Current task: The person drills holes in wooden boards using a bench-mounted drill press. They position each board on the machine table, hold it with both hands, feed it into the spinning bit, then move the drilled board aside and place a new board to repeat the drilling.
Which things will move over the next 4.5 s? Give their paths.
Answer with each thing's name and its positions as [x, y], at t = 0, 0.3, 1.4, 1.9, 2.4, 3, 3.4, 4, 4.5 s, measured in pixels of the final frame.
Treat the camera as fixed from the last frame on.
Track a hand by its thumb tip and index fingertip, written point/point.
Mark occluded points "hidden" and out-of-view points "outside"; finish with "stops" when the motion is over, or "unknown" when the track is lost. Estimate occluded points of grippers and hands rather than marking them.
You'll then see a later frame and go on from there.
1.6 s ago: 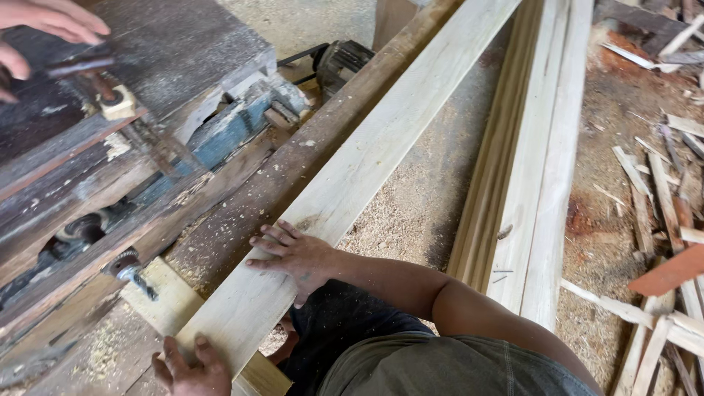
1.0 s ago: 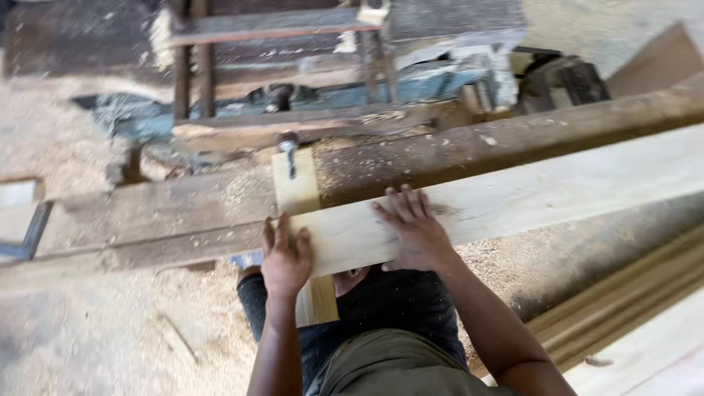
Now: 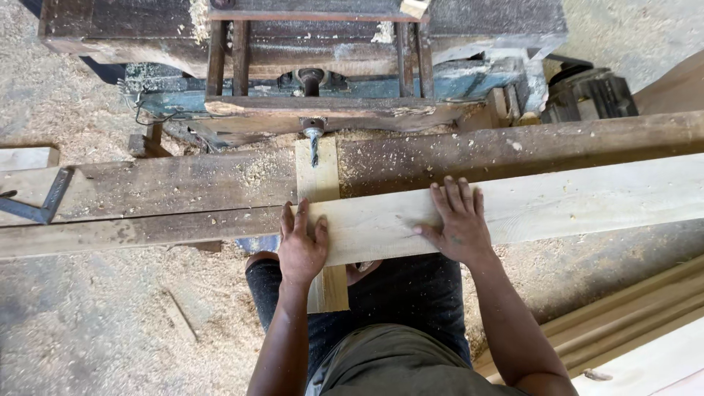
long pale wooden board: [512, 207] [505, 209] [498, 214] [503, 212] [506, 210] [518, 207] [556, 203] stops

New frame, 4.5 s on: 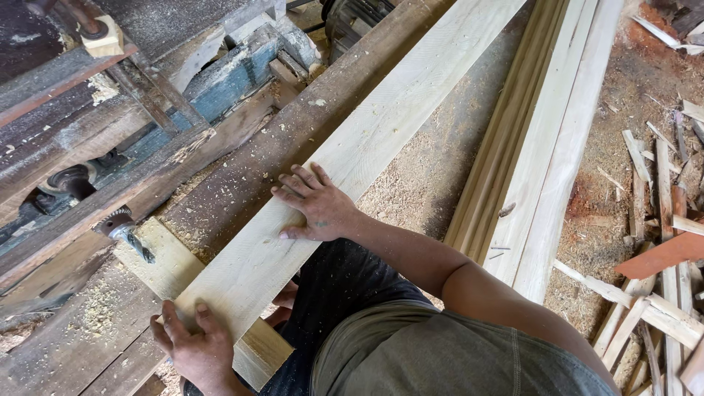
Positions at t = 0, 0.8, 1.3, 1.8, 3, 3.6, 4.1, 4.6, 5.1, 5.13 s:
long pale wooden board: [374, 130] [372, 131] [333, 173] [336, 171] [361, 150] [349, 161] [326, 180] [324, 182] [332, 175] [331, 173]
left hand: [199, 302]/[163, 305] [200, 300]/[165, 297] [196, 302]/[161, 300] [196, 301]/[160, 300] [197, 303]/[182, 306] [205, 302]/[180, 303] [192, 311]/[150, 321] [194, 314]/[156, 318] [201, 316]/[161, 327] [201, 316]/[162, 328]
right hand: [282, 237]/[276, 186] [283, 233]/[275, 184] [280, 233]/[271, 185] [281, 232]/[273, 183] [283, 236]/[274, 189] [290, 235]/[281, 190] [280, 233]/[276, 188] [284, 233]/[281, 189] [333, 253]/[285, 203] [332, 250]/[285, 202]

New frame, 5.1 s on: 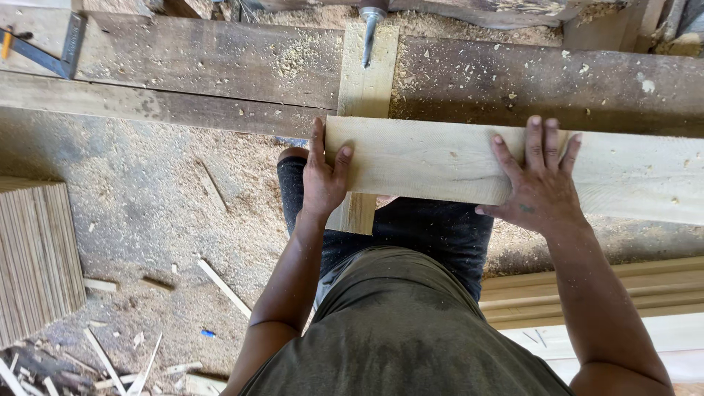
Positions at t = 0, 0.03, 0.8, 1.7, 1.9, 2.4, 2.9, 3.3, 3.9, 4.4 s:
long pale wooden board: [583, 174] [585, 172] [494, 138] [488, 124] [486, 119] [486, 101] [490, 116] [494, 104] [496, 108] [480, 139]
left hand: [348, 148]/[316, 120] [348, 147]/[315, 121] [348, 129]/[335, 114] [351, 109]/[341, 97] [348, 105]/[338, 90] [346, 84]/[338, 73] [345, 97]/[340, 84] [338, 81]/[337, 70] [348, 90]/[340, 78] [336, 136]/[326, 125]
right hand: [476, 219]/[498, 137] [478, 216]/[499, 136] [505, 201]/[515, 151] [506, 199]/[527, 134] [505, 197]/[525, 128] [505, 178]/[530, 111] [494, 180]/[517, 104] [492, 170]/[514, 99] [490, 172]/[506, 103] [486, 196]/[498, 144]

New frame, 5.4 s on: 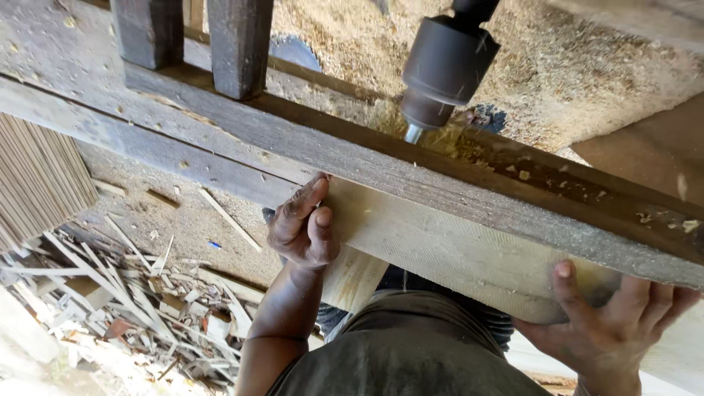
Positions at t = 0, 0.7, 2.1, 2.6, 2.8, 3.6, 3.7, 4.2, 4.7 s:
long pale wooden board: [512, 273] [511, 275] [486, 284] [475, 290] [473, 290] [474, 284] [475, 287] [482, 276] [501, 248]
left hand: [320, 205]/[315, 181] [322, 189]/[315, 162] [314, 220]/[301, 190] [307, 211]/[309, 206] [303, 211]/[306, 201] [298, 216]/[293, 193] [299, 212]/[294, 190] [295, 200]/[292, 177] [292, 155]/[296, 130]
right hand: [506, 312]/[561, 258] [492, 317]/[535, 252] [472, 322]/[509, 275] [472, 321]/[506, 274] [472, 322]/[509, 274] [480, 330]/[515, 278] [482, 331]/[516, 276] [482, 316]/[521, 259] [487, 290]/[530, 221]

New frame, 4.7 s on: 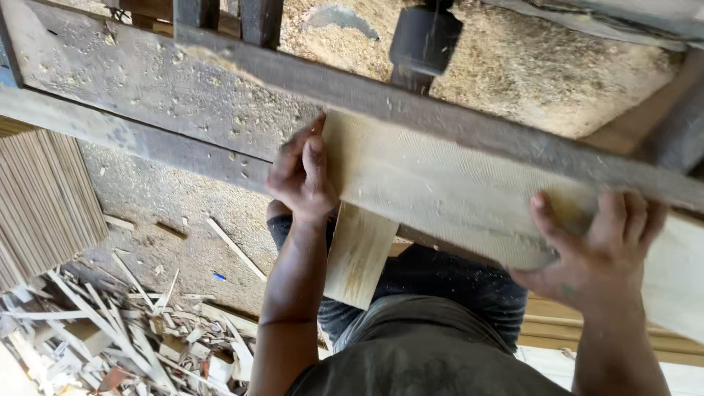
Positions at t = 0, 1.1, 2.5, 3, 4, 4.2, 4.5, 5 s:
long pale wooden board: [512, 215] [626, 263] [533, 278] [489, 257] [494, 264] [500, 254] [508, 251] [514, 218]
left hand: [312, 141]/[315, 122] [324, 145]/[323, 126] [308, 212]/[301, 191] [321, 211]/[308, 186] [311, 207]/[306, 188] [312, 201]/[305, 182] [313, 180]/[315, 168] [328, 163]/[318, 134]
right hand: [503, 266]/[535, 194] [482, 253]/[500, 184] [623, 327]/outside [515, 314]/[569, 255] [526, 308]/[575, 256] [529, 300]/[580, 246] [540, 289]/[608, 237] [526, 273]/[603, 200]

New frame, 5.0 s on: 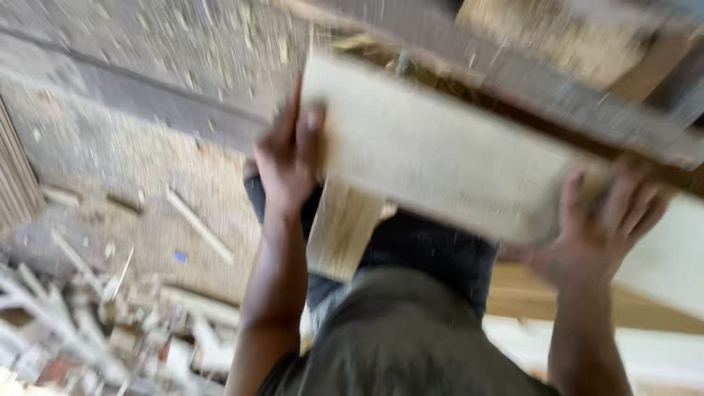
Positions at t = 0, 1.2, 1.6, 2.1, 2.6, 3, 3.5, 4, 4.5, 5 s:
long pale wooden board: [500, 181] [467, 228] [469, 232] [474, 213] [474, 195] [470, 187] [453, 216] [448, 234] [447, 216] [462, 175]
left hand: [310, 115]/[299, 83] [278, 176]/[269, 154] [269, 171]/[267, 158] [276, 127]/[282, 118] [280, 112]/[275, 94] [281, 131]/[278, 112] [256, 177]/[252, 158] [251, 165]/[257, 157] [249, 151]/[262, 142] [274, 78]/[274, 73]
right hand: [504, 239]/[582, 167] [474, 276]/[526, 216] [480, 272]/[531, 214] [493, 253]/[545, 201] [474, 248]/[533, 176] [470, 243]/[523, 176] [446, 265]/[494, 211] [455, 278]/[495, 219] [466, 257]/[505, 201] [488, 232]/[535, 169]

